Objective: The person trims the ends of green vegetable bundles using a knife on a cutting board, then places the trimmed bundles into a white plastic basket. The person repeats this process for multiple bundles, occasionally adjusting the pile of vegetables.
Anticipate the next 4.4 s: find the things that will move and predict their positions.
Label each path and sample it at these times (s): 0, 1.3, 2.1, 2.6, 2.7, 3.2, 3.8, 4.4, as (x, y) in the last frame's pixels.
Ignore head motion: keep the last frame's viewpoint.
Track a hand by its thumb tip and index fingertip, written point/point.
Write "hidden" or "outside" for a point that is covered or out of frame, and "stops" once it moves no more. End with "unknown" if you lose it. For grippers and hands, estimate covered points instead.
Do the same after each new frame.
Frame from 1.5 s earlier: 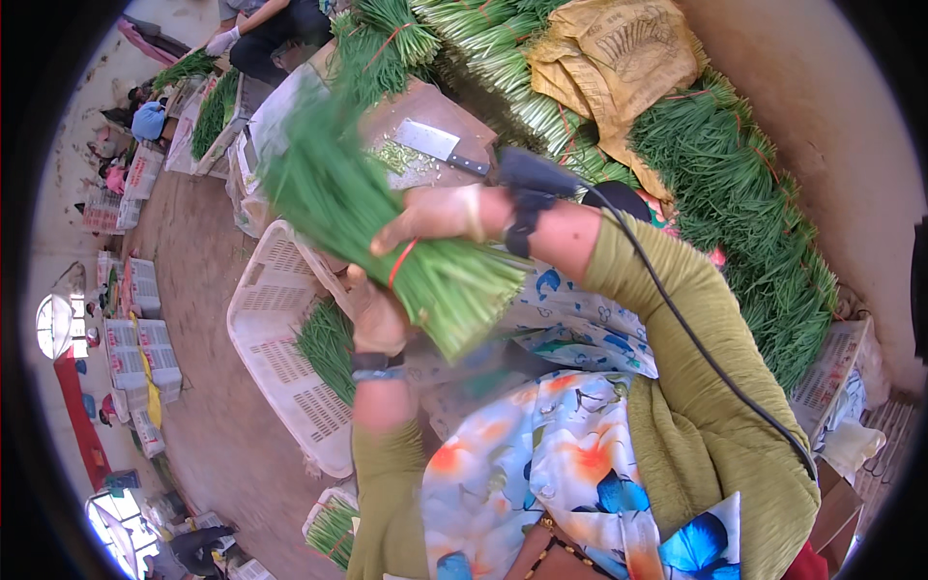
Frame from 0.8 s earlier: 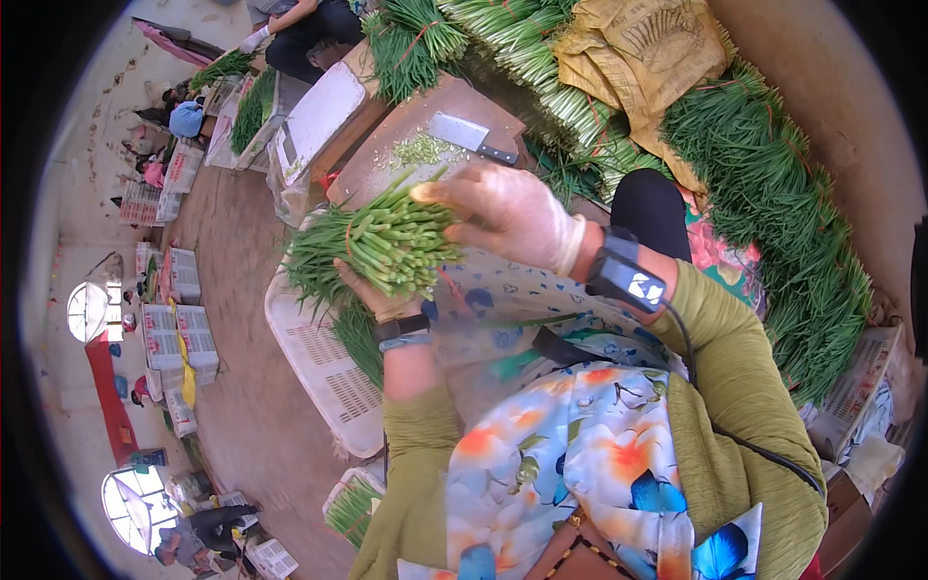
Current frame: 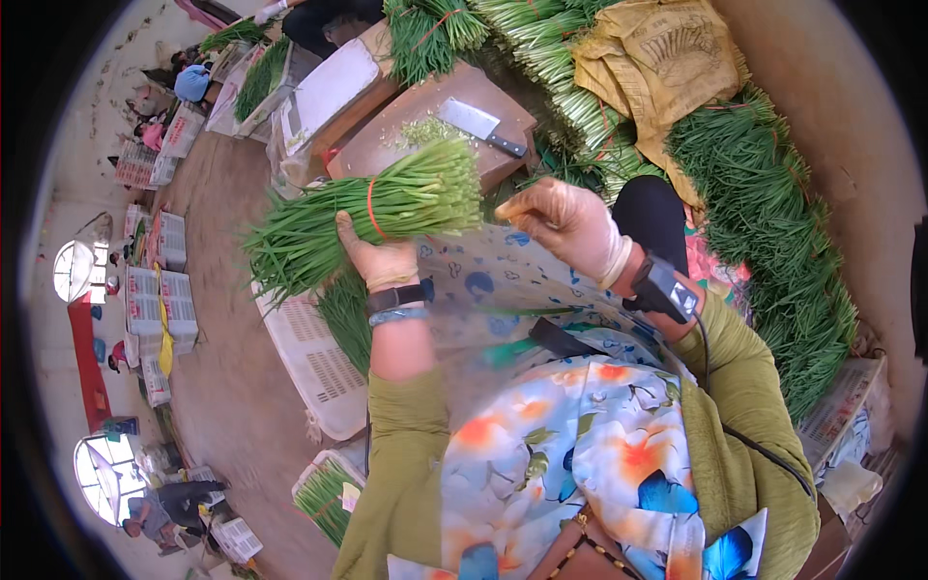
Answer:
bundle of green chives tied with a red band: (360, 212) (380, 215) (383, 213) (378, 220) (378, 219) (362, 215) (346, 218) (339, 221)
left hand: (337, 214)/(360, 188) (342, 223)/(372, 191) (348, 227)/(374, 198) (354, 230)/(378, 199) (353, 231)/(376, 199) (352, 231)/(365, 193) (347, 233)/(351, 191) (356, 234)/(351, 193)
right hand: (523, 221)/(512, 212) (484, 207)/(496, 196) (502, 201)/(505, 196) (492, 183)/(494, 174) (505, 181)/(504, 171) (496, 229)/(504, 225) (493, 246)/(490, 236) (492, 245)/(492, 238)

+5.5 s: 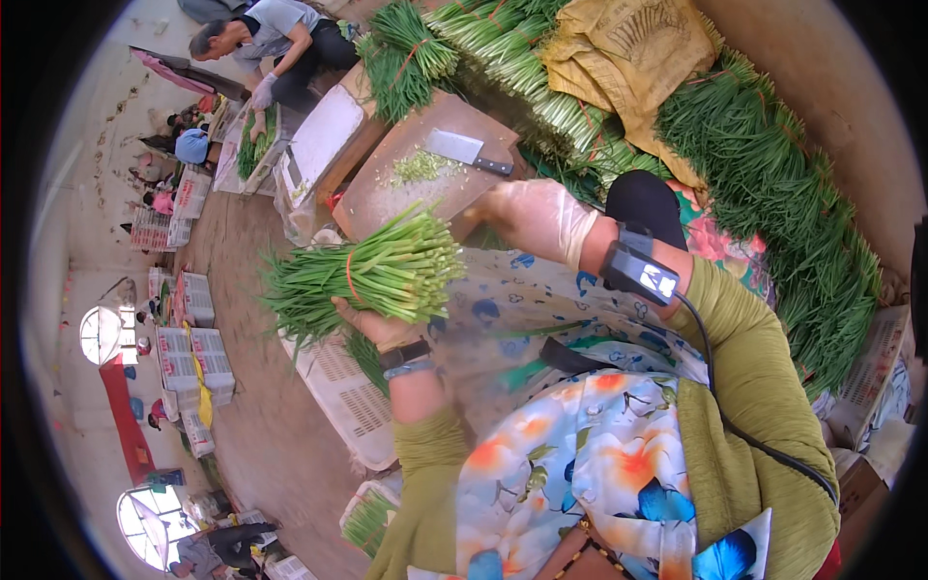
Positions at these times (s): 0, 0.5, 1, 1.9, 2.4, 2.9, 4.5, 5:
bundle of green chives tied with a red band: (362, 273) (367, 273) (374, 263) (386, 259) (382, 265) (371, 151) (437, 145) (453, 141)
left hand: (333, 296)/(354, 250) (338, 288)/(359, 250) (349, 275)/(356, 247) (347, 276)/(368, 248) (354, 270)/(379, 243) (419, 221)/(406, 194) (451, 197)/(445, 175) (475, 195)/(469, 179)
right hand: (489, 233)/(466, 229) (441, 248)/(430, 238) (464, 216)/(447, 202) (463, 232)/(474, 230) (473, 227)/(459, 218) (445, 211)/(434, 166) (491, 79)/(493, 75) (458, 28)/(445, 8)

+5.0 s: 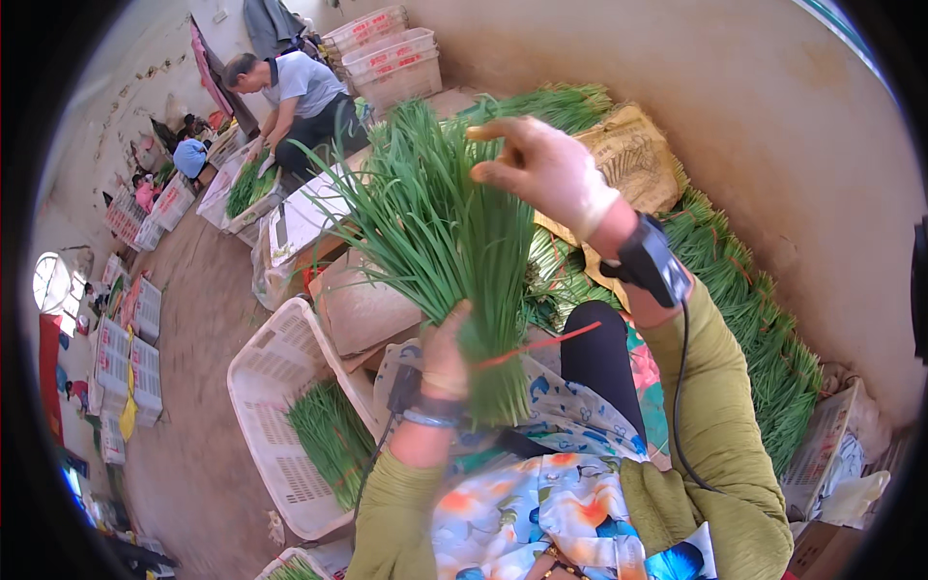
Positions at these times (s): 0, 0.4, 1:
bundle of green chives tied with a red band: (457, 254) (434, 244) (428, 342)
left hand: (467, 303)/(460, 289) (421, 273)/(418, 254) (412, 365)/(396, 348)
right hand: (495, 168)/(489, 147) (567, 165)/(558, 169) (539, 283)/(533, 287)

